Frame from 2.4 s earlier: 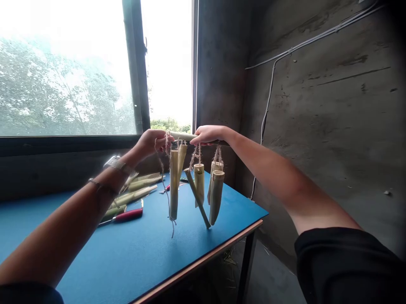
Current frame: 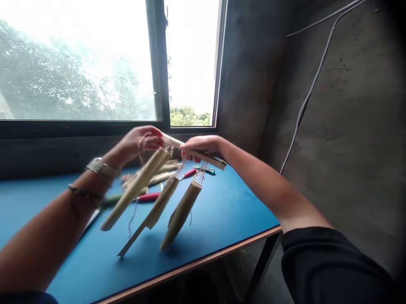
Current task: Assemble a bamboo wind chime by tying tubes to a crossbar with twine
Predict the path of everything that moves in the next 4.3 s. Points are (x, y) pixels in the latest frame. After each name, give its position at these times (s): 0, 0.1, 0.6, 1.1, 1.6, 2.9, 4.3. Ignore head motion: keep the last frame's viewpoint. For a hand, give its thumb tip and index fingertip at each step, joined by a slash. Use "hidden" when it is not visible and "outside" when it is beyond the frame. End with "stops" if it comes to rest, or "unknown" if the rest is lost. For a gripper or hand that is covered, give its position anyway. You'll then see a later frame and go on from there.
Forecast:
bamboo wind chime: (170, 186) (181, 198) (200, 205) stops
length of twine: (141, 160) (158, 169) (196, 178) (194, 176) (196, 177) (200, 179) (199, 181)
left hand: (163, 140)/(161, 138) (177, 156)/(175, 155) (208, 172)/(206, 173) (203, 171)/(204, 174) (205, 172)/(205, 175) (206, 173)/(205, 174) (206, 175)/(204, 171)
right hand: (180, 149)/(183, 158) (190, 166)/(194, 173) (211, 181)/(211, 183) (204, 172)/(203, 178) (203, 174)/(203, 176) stops

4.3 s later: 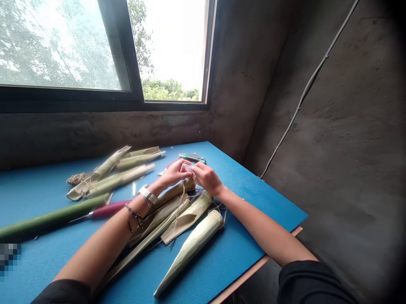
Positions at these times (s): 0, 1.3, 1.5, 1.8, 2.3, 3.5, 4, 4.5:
length of twine: (185, 181) (188, 179) (189, 178) (191, 177) (195, 174) (206, 173) (205, 172) (193, 173)
left hand: (194, 174)/(192, 165) (193, 175)/(191, 178) stops
right hand: (190, 173)/(186, 171) (195, 177)/(190, 174) (194, 175)/(190, 174) (194, 173)/(194, 174) (198, 164)/(200, 174) (216, 167)/(218, 169) (222, 147)/(220, 158) (193, 168)/(193, 173)

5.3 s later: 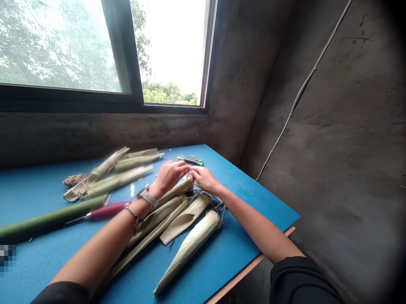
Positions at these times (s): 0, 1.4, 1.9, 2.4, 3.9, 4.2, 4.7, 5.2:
length of twine: (190, 173) (190, 171) (190, 174) (190, 174) (190, 171) (189, 172) (176, 171) (191, 170)
left hand: (189, 171)/(188, 171) (192, 176)/(190, 164) (191, 173)/(189, 175) (192, 173)/(191, 178) (186, 168)/(185, 170) (191, 166)/(191, 168) (159, 160)/(158, 156) (193, 175)/(190, 173)
right hand: (192, 172)/(191, 180) (193, 171)/(187, 169) (189, 173)/(190, 172) (189, 171)/(189, 173) (201, 165)/(195, 164) (188, 175)/(181, 177) (192, 168)/(187, 173) (193, 169)/(195, 176)

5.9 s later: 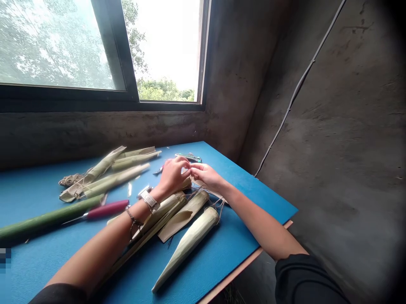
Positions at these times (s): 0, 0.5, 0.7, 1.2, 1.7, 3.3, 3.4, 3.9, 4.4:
length of twine: (190, 170) (189, 172) (188, 172) (188, 173) (188, 166) (200, 165) (197, 168) (183, 165) (186, 169)
left hand: (192, 169)/(190, 170) (189, 171)/(186, 173) (190, 171)/(188, 173) (190, 173)/(188, 176) (181, 168)/(179, 169) (168, 171)/(165, 172) (172, 167)/(169, 169) (179, 157)/(178, 160) (181, 158)/(178, 159)
right hand: (188, 170)/(186, 171) (192, 170)/(188, 173) (187, 172)/(187, 171) (190, 172)/(185, 171) (204, 153)/(200, 163) (230, 140)/(230, 156) (220, 144)/(220, 153) (180, 155)/(180, 151) (189, 177)/(200, 179)

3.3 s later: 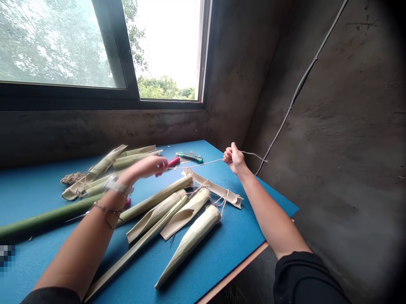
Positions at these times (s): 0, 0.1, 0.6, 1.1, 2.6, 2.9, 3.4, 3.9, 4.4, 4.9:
length of twine: (202, 164) (199, 167) (185, 164) (187, 167) (186, 167) (189, 165) (188, 164) (186, 166) (188, 166) (190, 162)
left hand: (170, 169)/(167, 170) (173, 166)/(170, 167) (181, 156)/(180, 158) (182, 156)/(180, 157) (189, 167)/(186, 174) (189, 166)/(188, 170) unknown
right hand: (232, 138)/(231, 155) (221, 143)/(222, 151) (182, 154)/(181, 149) (191, 175)/(201, 178) (189, 166)/(181, 163) (191, 166)/(187, 168) (194, 156)/(190, 162) (201, 159)/(204, 166) (206, 153)/(208, 162) (189, 169)/(185, 172)

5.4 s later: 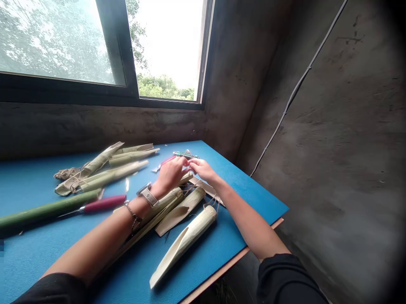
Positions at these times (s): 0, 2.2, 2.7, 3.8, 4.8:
length of twine: (188, 163) (193, 166) (193, 168) (180, 166) (191, 170)
left hand: (191, 169)/(187, 165) (174, 173)/(166, 176) (173, 177)/(165, 180) (187, 167)/(185, 171) (190, 167)/(181, 174)
right hand: (188, 163)/(185, 168) (214, 146)/(215, 158) (214, 152)/(217, 160) (179, 165)/(167, 166) (174, 192)/(170, 199)

